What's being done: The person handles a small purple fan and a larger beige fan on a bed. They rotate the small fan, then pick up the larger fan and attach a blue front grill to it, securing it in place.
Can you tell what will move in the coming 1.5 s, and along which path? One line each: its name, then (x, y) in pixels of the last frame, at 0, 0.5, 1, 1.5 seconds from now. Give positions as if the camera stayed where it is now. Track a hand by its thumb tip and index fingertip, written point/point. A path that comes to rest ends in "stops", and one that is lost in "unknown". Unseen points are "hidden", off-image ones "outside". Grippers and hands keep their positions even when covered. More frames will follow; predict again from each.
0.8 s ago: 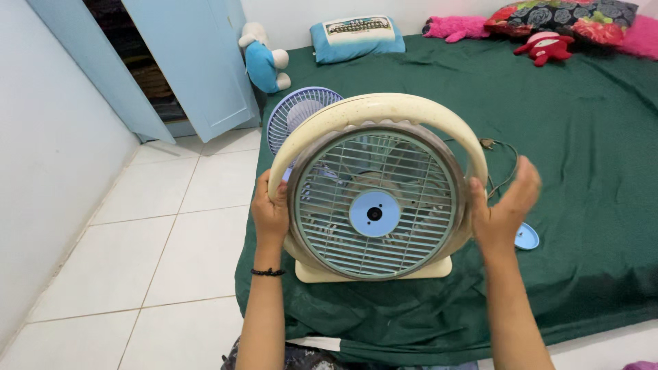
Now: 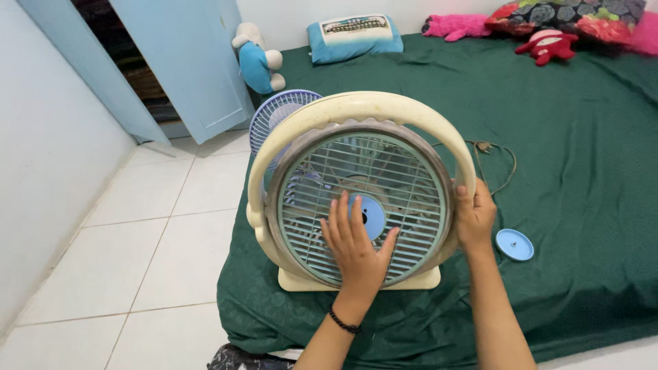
left hand: (399, 230)/(357, 199) (385, 230)/(368, 198) (377, 239)/(378, 206) (391, 221)/(356, 190)

